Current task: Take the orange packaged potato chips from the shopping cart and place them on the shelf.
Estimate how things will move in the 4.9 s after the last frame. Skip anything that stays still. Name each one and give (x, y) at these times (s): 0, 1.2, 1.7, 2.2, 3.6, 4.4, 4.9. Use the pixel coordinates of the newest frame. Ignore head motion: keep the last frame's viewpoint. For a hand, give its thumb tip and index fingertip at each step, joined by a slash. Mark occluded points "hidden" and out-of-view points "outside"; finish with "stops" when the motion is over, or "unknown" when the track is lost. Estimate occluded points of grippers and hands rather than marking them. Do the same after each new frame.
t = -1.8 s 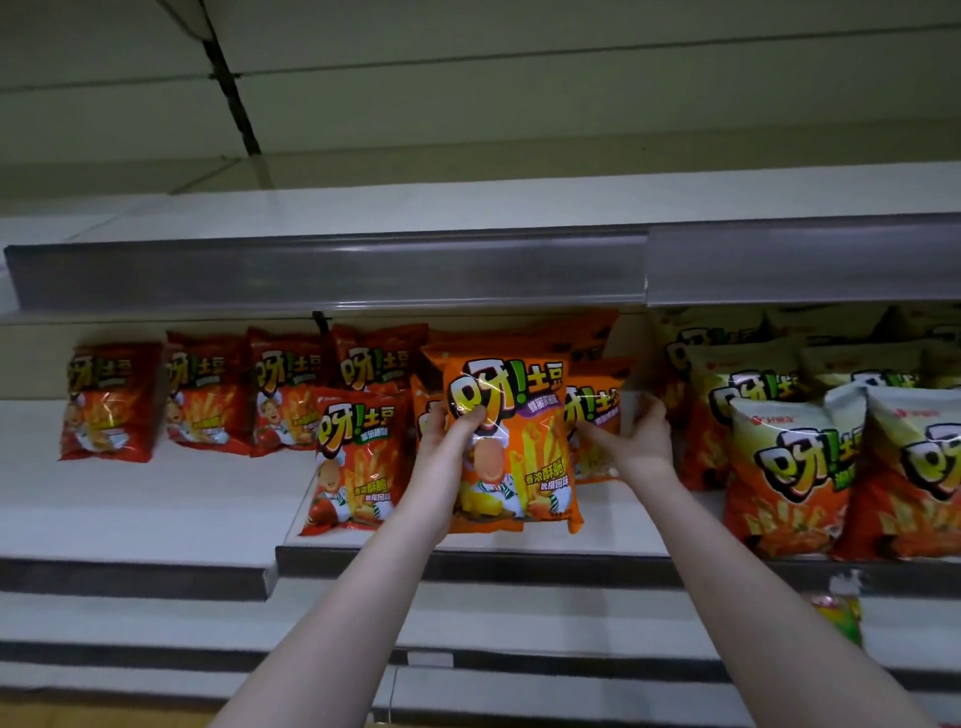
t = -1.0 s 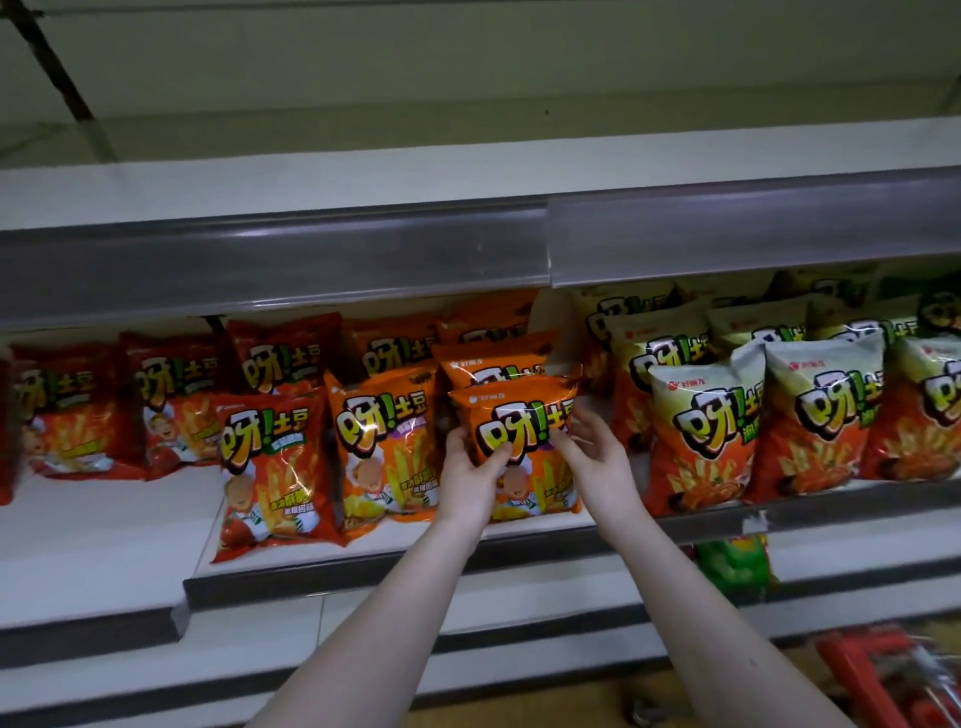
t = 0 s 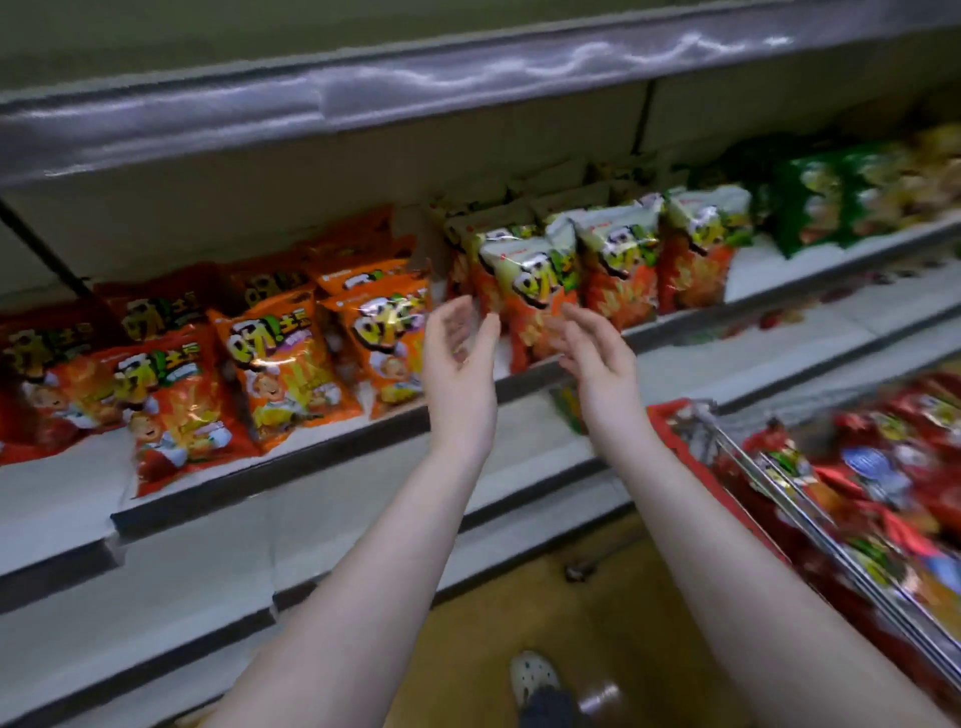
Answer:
red-orange potato chip bag: hidden outside outside (943, 399) outside outside outside
left hand: (488, 316)/(474, 298) outside outside outside/(920, 407) outside/(925, 362) outside outside
right hand: (564, 321)/(555, 306) outside outside outside outside outside outside

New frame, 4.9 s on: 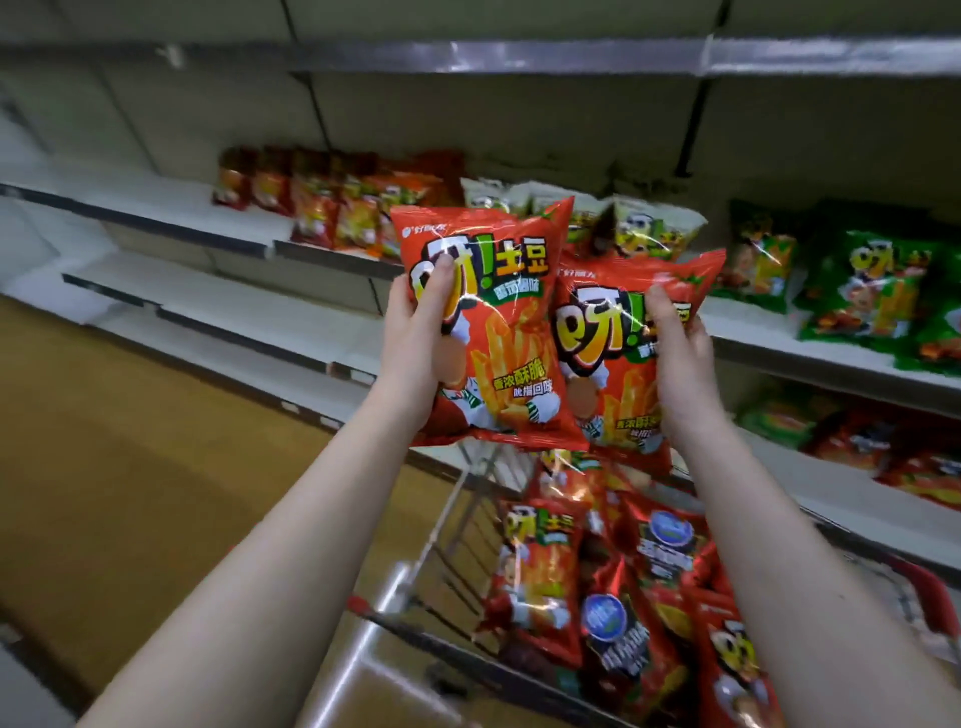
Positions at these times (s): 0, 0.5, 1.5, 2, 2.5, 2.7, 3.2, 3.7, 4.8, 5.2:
red-orange potato chip bag: (488, 327) (215, 318) (69, 240) (103, 196) (199, 167) (223, 174) (252, 190) (266, 199) stops
red-orange potato chip bag: (623, 360) (330, 324) (147, 235) (162, 198) (261, 176) (279, 189) (299, 205) (289, 197) (293, 205) (293, 205)
left hand: (453, 261)/(450, 268) (124, 254)/(152, 264) (6, 197)/(30, 206) (54, 165)/(66, 164) (171, 145)/(171, 138) (197, 151)/(193, 143) (225, 166)/(226, 161) (239, 175)/(240, 171) (222, 139)/(228, 132) (210, 148)/(218, 133)
right hand: (647, 281)/(644, 285) (303, 249)/(343, 254) (87, 218)/(155, 205) (123, 177)/(167, 168) (232, 157)/(272, 156) (253, 167)/(291, 167) (275, 177)/(307, 184) (270, 173)/(286, 167) (219, 145)/(245, 150) (198, 158)/(221, 159)

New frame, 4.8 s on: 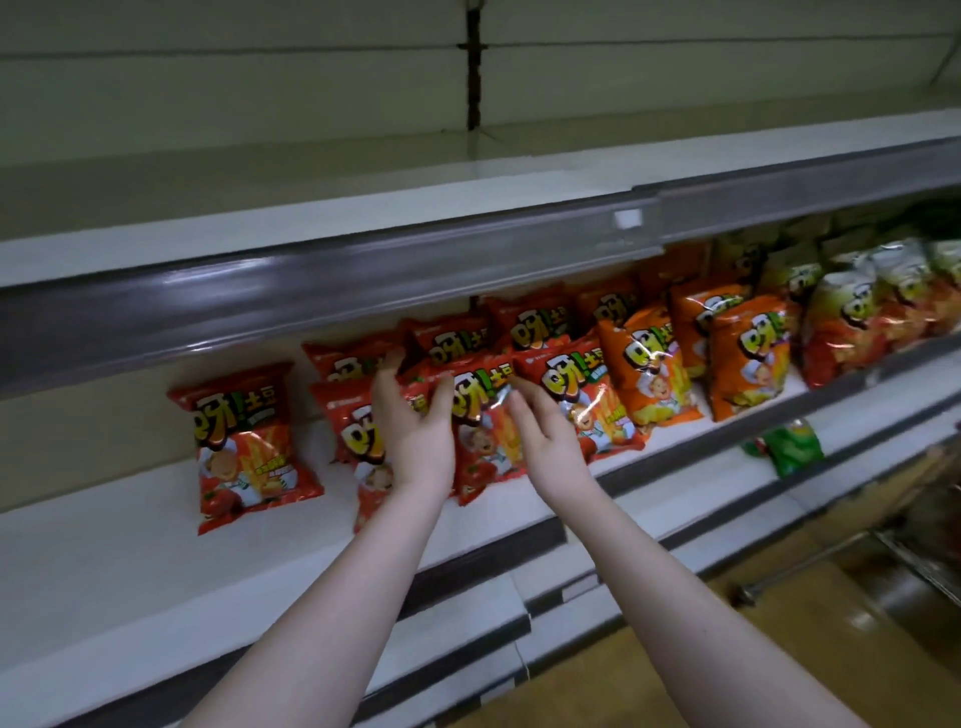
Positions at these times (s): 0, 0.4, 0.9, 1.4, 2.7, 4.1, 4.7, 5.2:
left hand: (444, 374)/(402, 354) (840, 398)/(831, 359) outside outside outside outside outside outside
right hand: (505, 389)/(506, 371) outside/(923, 406) outside outside outside outside outside outside

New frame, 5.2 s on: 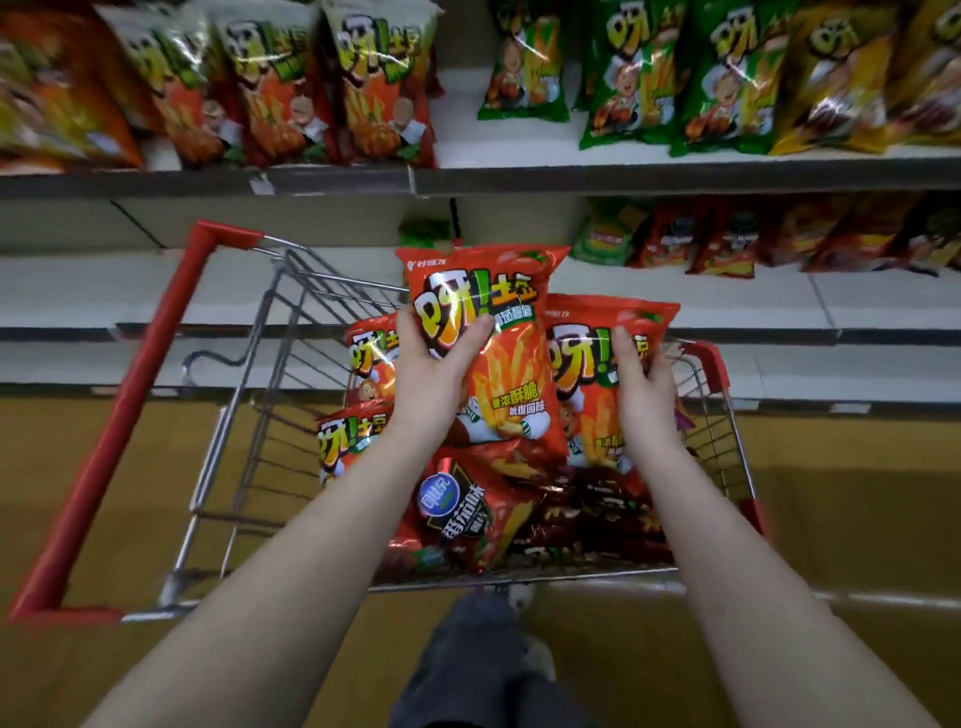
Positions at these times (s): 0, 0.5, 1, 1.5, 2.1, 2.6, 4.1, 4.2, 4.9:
red-orange potato chip bag: (488, 345) (88, 234) outside outside outside outside outside outside outside
red-orange potato chip bag: (601, 383) (358, 246) outside outside outside outside outside outside outside
left hand: (490, 314)/(447, 291) (25, 166)/outside outside outside outside outside outside outside outside
right hand: (619, 321)/(639, 325) (337, 119)/(371, 148) outside outside outside outside outside outside outside

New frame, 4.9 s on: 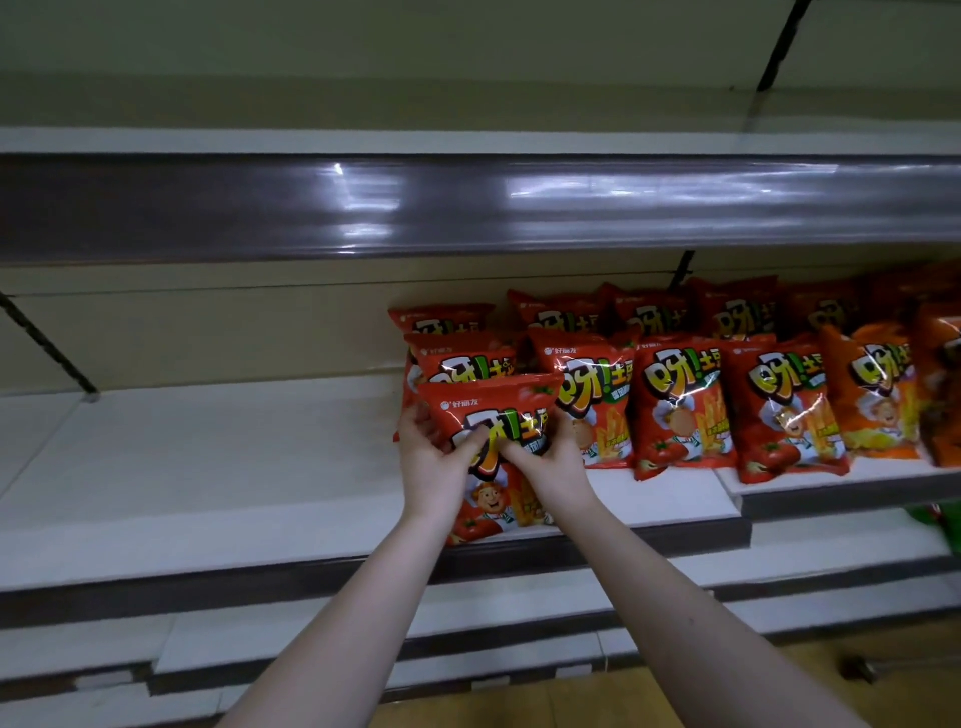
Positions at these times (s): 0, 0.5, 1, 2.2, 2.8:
left hand: (486, 427)/(439, 401) (630, 362)/(594, 344) outside outside outside
right hand: (491, 441)/(526, 401) (676, 376)/(673, 355) outside outside outside

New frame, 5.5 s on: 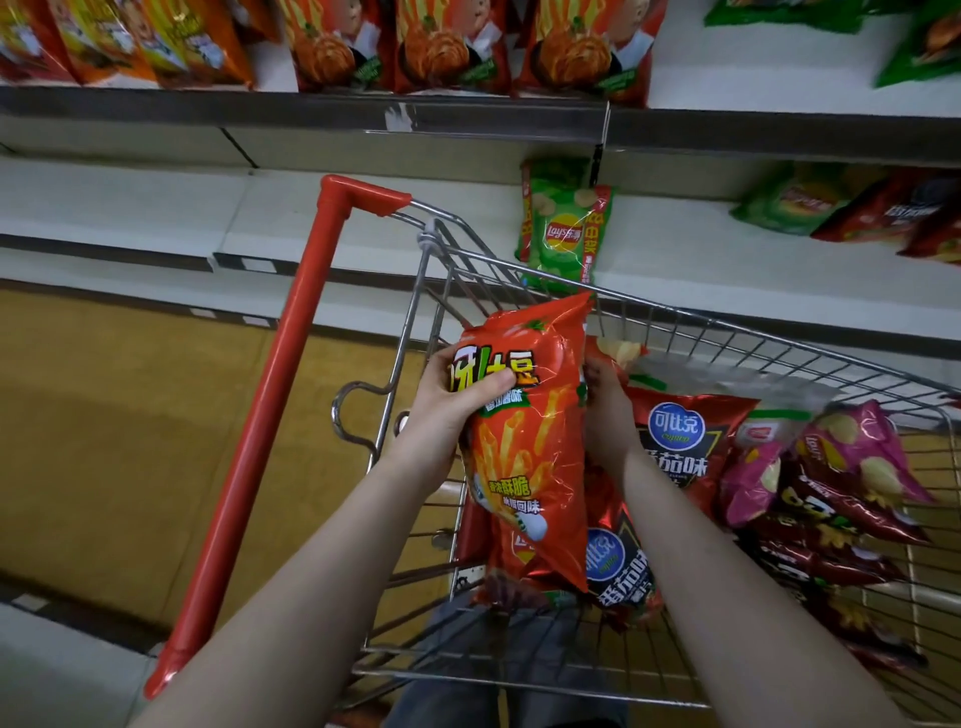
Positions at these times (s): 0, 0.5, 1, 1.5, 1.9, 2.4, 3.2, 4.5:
red-orange potato chip bag: (526, 435) (525, 421) (469, 397) outside outside outside outside outside
red-orange potato chip bag: hidden (605, 340) (602, 266) (215, 242) outside outside outside outside
left hand: (528, 394)/(487, 346) (515, 377)/(475, 317) (463, 288)/(399, 237) outside outside outside outside outside
right hand: (571, 389)/(578, 362) (571, 381)/(614, 342) (574, 276)/(638, 222) (58, 248)/(190, 185) outside outside outside outside

